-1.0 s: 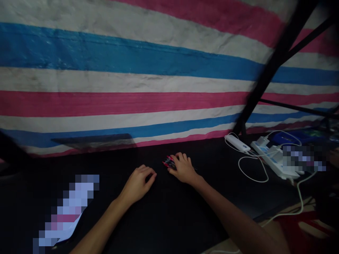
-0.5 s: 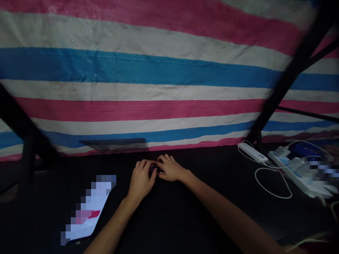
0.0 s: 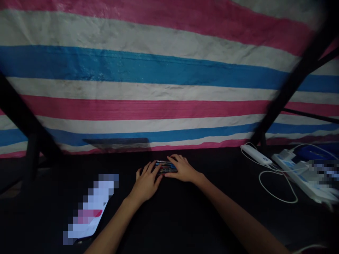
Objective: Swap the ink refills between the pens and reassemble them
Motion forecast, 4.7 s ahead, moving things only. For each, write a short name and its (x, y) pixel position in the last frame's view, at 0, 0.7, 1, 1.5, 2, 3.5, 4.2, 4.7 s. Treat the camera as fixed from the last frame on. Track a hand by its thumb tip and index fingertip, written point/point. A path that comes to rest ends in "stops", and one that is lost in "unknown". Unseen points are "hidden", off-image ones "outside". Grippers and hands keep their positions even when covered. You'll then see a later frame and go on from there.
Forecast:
left hand: (161, 175)/(162, 165) (165, 179)/(170, 169) (164, 176)/(165, 163) (164, 175)/(164, 161) (166, 174)/(163, 161) (147, 161)/(140, 174) (140, 165)/(139, 163) (153, 170)/(154, 169)
right hand: (166, 177)/(167, 157) (176, 178)/(175, 161) (176, 176)/(174, 161) (182, 155)/(179, 149) (183, 151)/(176, 147) (194, 155)/(202, 167) (208, 158)/(209, 161) (205, 157)/(206, 160)

